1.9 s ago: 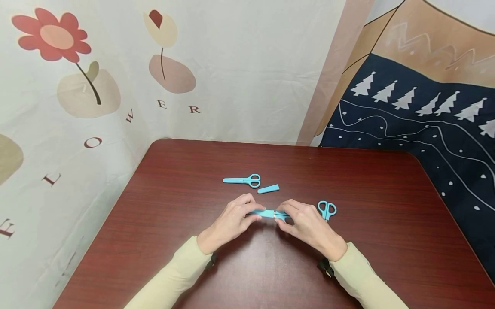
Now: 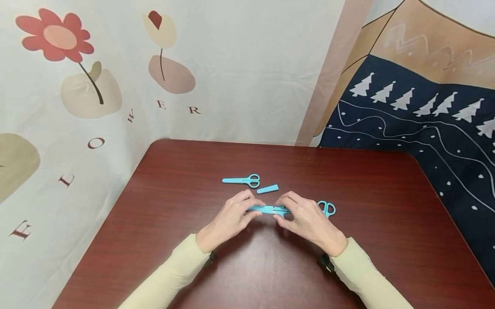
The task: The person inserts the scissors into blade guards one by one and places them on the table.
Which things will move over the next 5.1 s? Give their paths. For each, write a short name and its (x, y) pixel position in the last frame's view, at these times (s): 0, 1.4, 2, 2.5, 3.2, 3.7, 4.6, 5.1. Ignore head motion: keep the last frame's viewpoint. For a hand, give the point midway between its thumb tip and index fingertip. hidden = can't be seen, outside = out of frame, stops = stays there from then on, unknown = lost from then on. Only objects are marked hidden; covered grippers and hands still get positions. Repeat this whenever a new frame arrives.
light blue scissors: (278, 210) (277, 210) (277, 211) (279, 209) (278, 207) (278, 207) (273, 210) (268, 213)
light blue blade guard: (263, 209) (265, 209) (267, 209) (269, 208) (266, 206) (266, 205) (257, 208) (251, 211)
right hand: (269, 213) (267, 213) (267, 213) (269, 211) (268, 211) (267, 209) (263, 212) (258, 213)

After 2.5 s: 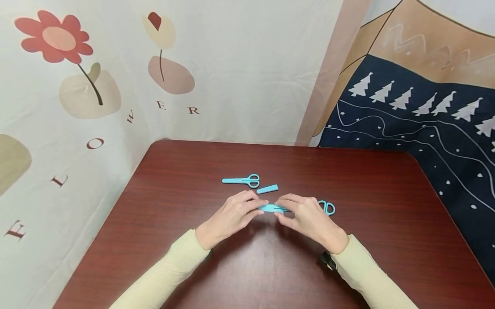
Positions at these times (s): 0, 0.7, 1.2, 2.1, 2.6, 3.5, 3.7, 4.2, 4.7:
light blue scissors: (278, 209) (278, 207) (277, 207) (272, 210) (268, 213) (244, 197) stops
light blue blade guard: (267, 208) (265, 206) (264, 205) (256, 208) (250, 211) (228, 196) stops
left hand: (258, 210) (255, 209) (257, 209) (253, 212) (248, 213) (224, 198) (226, 198) (228, 198) (232, 195)
right hand: (269, 211) (267, 211) (267, 209) (263, 212) (258, 213) unknown

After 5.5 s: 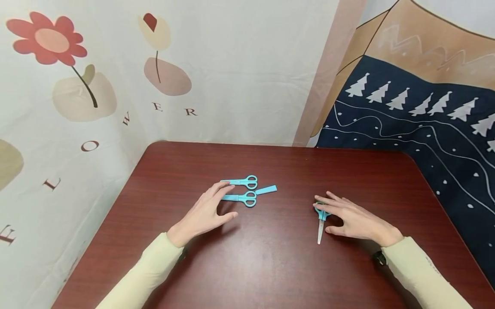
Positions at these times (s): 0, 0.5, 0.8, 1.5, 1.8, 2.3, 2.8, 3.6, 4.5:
light blue scissors: (322, 218) (326, 220) (331, 222) (336, 223) (336, 223) (336, 223) (336, 223) (337, 215) (316, 210)
light blue blade guard: (266, 190) (266, 190) (266, 190) (266, 190) (271, 189) (274, 195) (275, 199) (274, 199) (263, 200)
left hand: (229, 201) (241, 200) (252, 195) (268, 187) (269, 189) (271, 196) (269, 199) (270, 200) (259, 202)
right hand: (313, 218) (318, 221) (324, 222) (328, 223) (329, 223) unknown

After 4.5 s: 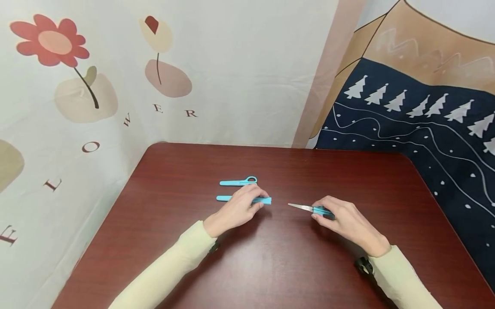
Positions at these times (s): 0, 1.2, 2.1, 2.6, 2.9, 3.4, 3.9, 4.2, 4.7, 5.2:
light blue scissors: (316, 209) (293, 207) (289, 209) (286, 209) (284, 209) (283, 208) (281, 209) stops
left hand: (259, 202) (250, 209) (253, 209) (255, 210) stops
right hand: (307, 215) (285, 212) (281, 212) (277, 212) (276, 212) (274, 212) (272, 212) stops

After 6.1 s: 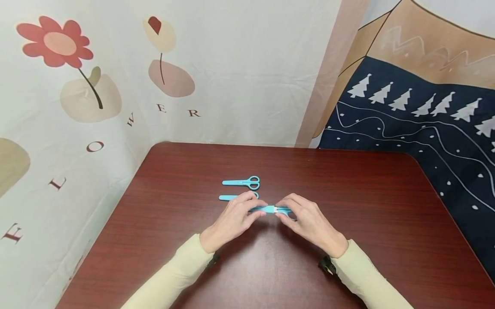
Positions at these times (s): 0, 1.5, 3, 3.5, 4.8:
light blue scissors: (281, 209) (279, 209) (271, 215) (262, 215) (244, 218)
light blue blade guard: (266, 209) (266, 208) (258, 214) (247, 214) (229, 217)
left hand: (259, 212) (259, 211) (253, 217) (241, 217) (224, 219)
right hand: (271, 213) (270, 212) (261, 217) (273, 210) (297, 205)

